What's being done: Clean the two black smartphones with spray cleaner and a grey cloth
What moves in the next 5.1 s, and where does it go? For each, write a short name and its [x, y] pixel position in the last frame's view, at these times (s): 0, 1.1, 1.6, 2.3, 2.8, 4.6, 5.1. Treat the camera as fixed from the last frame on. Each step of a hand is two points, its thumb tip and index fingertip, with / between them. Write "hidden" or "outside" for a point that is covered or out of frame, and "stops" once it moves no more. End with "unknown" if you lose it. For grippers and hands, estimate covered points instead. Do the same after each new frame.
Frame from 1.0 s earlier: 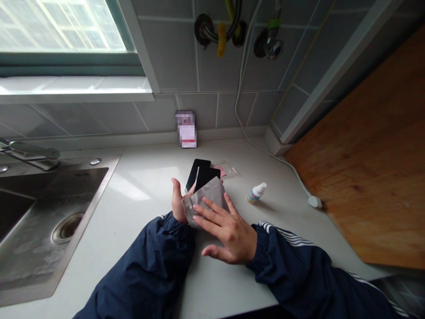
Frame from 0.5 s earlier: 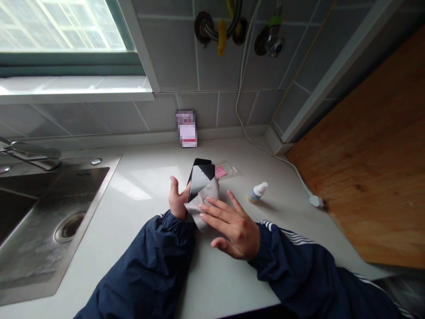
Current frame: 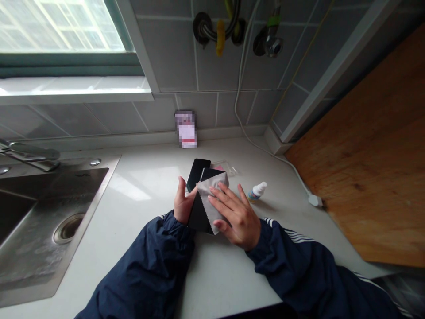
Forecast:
black smartphone: [205, 201] [210, 211] [214, 205] [208, 205] [205, 210] [213, 205] [211, 216]
grey cloth: [214, 199] [220, 194] [210, 208] [211, 205] [216, 198] [207, 210] [217, 201]
left hand: [183, 177]/[217, 179] [195, 180]/[221, 180] [194, 181]/[221, 187] [195, 179]/[219, 183] [195, 179]/[216, 181] [189, 181]/[226, 190] [202, 185]/[227, 187]
right hand: [214, 224]/[208, 198] [214, 213]/[213, 187] [207, 246]/[198, 221] [216, 232]/[205, 215] [219, 222]/[210, 202] [207, 244]/[198, 215] [213, 218]/[209, 192]

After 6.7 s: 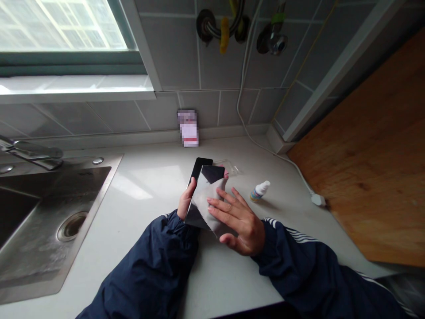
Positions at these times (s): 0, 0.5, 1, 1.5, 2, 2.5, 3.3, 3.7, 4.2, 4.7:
black smartphone: [206, 198] [206, 201] [209, 210] [211, 211] [207, 199] [207, 195] [208, 198] [213, 201] [215, 212] [215, 215]
grey cloth: [211, 205] [218, 198] [224, 191] [222, 193] [213, 205] [204, 210] [208, 212] [209, 214] [217, 202] [220, 197]
left hand: [194, 177]/[220, 177] [198, 179]/[219, 179] [205, 181]/[228, 184] [209, 183]/[228, 184] [199, 180]/[218, 184] [196, 177]/[218, 177] [196, 177]/[222, 181] [191, 179]/[231, 194] [199, 181]/[227, 180] [202, 183]/[232, 185]
right hand: [221, 244]/[207, 210] [222, 224]/[213, 193] [224, 215]/[221, 183] [219, 217]/[218, 184] [220, 239]/[207, 204] [217, 271]/[202, 220] [216, 262]/[201, 218] [210, 265]/[198, 219] [214, 228]/[208, 195] [216, 219]/[214, 187]

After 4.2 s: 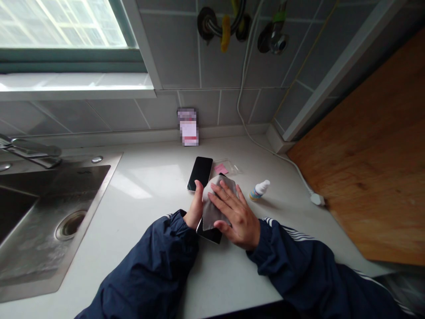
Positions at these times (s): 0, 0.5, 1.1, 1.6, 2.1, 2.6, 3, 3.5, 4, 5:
black smartphone: [215, 211] [215, 214] [215, 205] [210, 194] [209, 197] [209, 196] [214, 197] [215, 207] [214, 196] [214, 208]
grey cloth: [217, 201] [220, 196] [215, 211] [210, 206] [220, 191] [219, 197] [214, 209] [219, 194] [212, 212] [218, 195]
left hand: [199, 180]/[227, 179] [202, 182]/[232, 184] [196, 178]/[213, 176] [189, 177]/[217, 180] [199, 178]/[220, 177] [196, 179]/[221, 176] [195, 179]/[221, 181] [202, 180]/[225, 178] [194, 176]/[220, 177] [202, 180]/[227, 180]
right hand: [213, 226]/[208, 194] [215, 218]/[214, 186] [209, 248]/[201, 207] [210, 248]/[199, 213] [217, 215]/[217, 185] [216, 222]/[212, 190] [209, 249]/[200, 210] [213, 219]/[213, 186] [206, 252]/[197, 215] [214, 218]/[212, 187]

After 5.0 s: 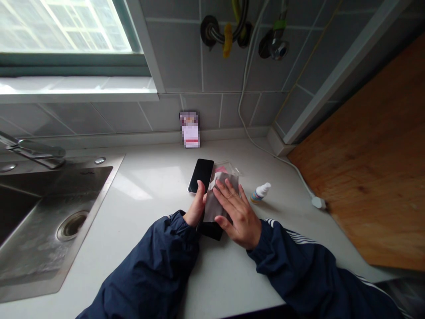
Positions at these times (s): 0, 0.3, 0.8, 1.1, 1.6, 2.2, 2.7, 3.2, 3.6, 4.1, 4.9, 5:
black smartphone: [215, 210] [217, 203] [213, 196] [215, 197] [217, 202] [211, 198] [208, 190] [213, 198] [214, 206] [215, 199] [216, 210] [216, 209]
grey cloth: [219, 198] [217, 208] [211, 215] [211, 217] [216, 210] [219, 200] [212, 210] [218, 202] [223, 194] [217, 203] [223, 193] [222, 195]
left hand: [203, 182]/[228, 182] [198, 180]/[223, 187] [190, 180]/[222, 182] [193, 179]/[225, 182] [194, 181]/[222, 180] [198, 178]/[219, 177] [189, 174]/[212, 173] [205, 180]/[220, 182] [208, 182]/[222, 179] [197, 177]/[223, 182] [203, 178]/[227, 178] [202, 178]/[224, 177]
right hand: [215, 220]/[214, 189] [210, 237]/[204, 205] [211, 266]/[196, 234] [211, 270]/[196, 241] [215, 229]/[206, 204] [220, 220]/[215, 193] [222, 249]/[207, 216] [223, 233]/[211, 202] [226, 220]/[218, 190] [215, 234]/[207, 210] [217, 213]/[216, 186] [216, 215]/[215, 188]

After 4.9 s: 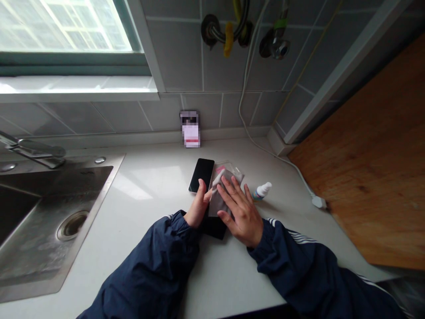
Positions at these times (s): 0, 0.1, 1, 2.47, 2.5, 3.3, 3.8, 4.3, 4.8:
black smartphone: [216, 209] [217, 208] [204, 190] [216, 203] [216, 203] [204, 194] [204, 191] [215, 196] [220, 209]
grey cloth: [224, 192] [223, 194] [208, 207] [227, 189] [227, 189] [215, 204] [212, 209] [216, 209] [224, 193]
left hand: [204, 178]/[228, 178] [202, 177]/[225, 177] [184, 176]/[207, 171] [198, 178]/[222, 174] [198, 178]/[223, 174] [186, 176]/[209, 172] [179, 178]/[210, 172] [191, 180]/[225, 182] [206, 183]/[229, 178]
right hand: [218, 212]/[217, 185] [217, 214]/[215, 187] [217, 248]/[205, 217] [230, 205]/[231, 180] [231, 205]/[231, 179] [225, 232]/[215, 199] [220, 239]/[210, 216] [210, 240]/[205, 205] [218, 215]/[220, 185]

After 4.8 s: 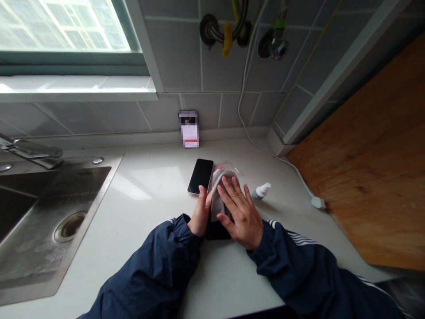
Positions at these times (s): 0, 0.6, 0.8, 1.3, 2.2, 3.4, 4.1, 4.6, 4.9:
black smartphone: [218, 210] [212, 197] [204, 191] [202, 193] [202, 194] [218, 181] [224, 177] stops
grey cloth: [223, 194] [214, 208] [210, 206] [210, 211] [235, 255] stops
left hand: [205, 184]/[228, 179] [191, 179]/[216, 178] [179, 176]/[207, 172] [178, 177]/[211, 171] [180, 172]/[206, 170] [202, 174]/[199, 170] [195, 175]/[197, 176] [209, 186]/[190, 164] [211, 188]/[193, 165]
right hand: [217, 216]/[219, 186] [214, 228]/[204, 212] [213, 230]/[202, 218] [222, 223]/[211, 219] [215, 221]/[219, 231] [223, 200]/[225, 212] [228, 191]/[231, 201] stops

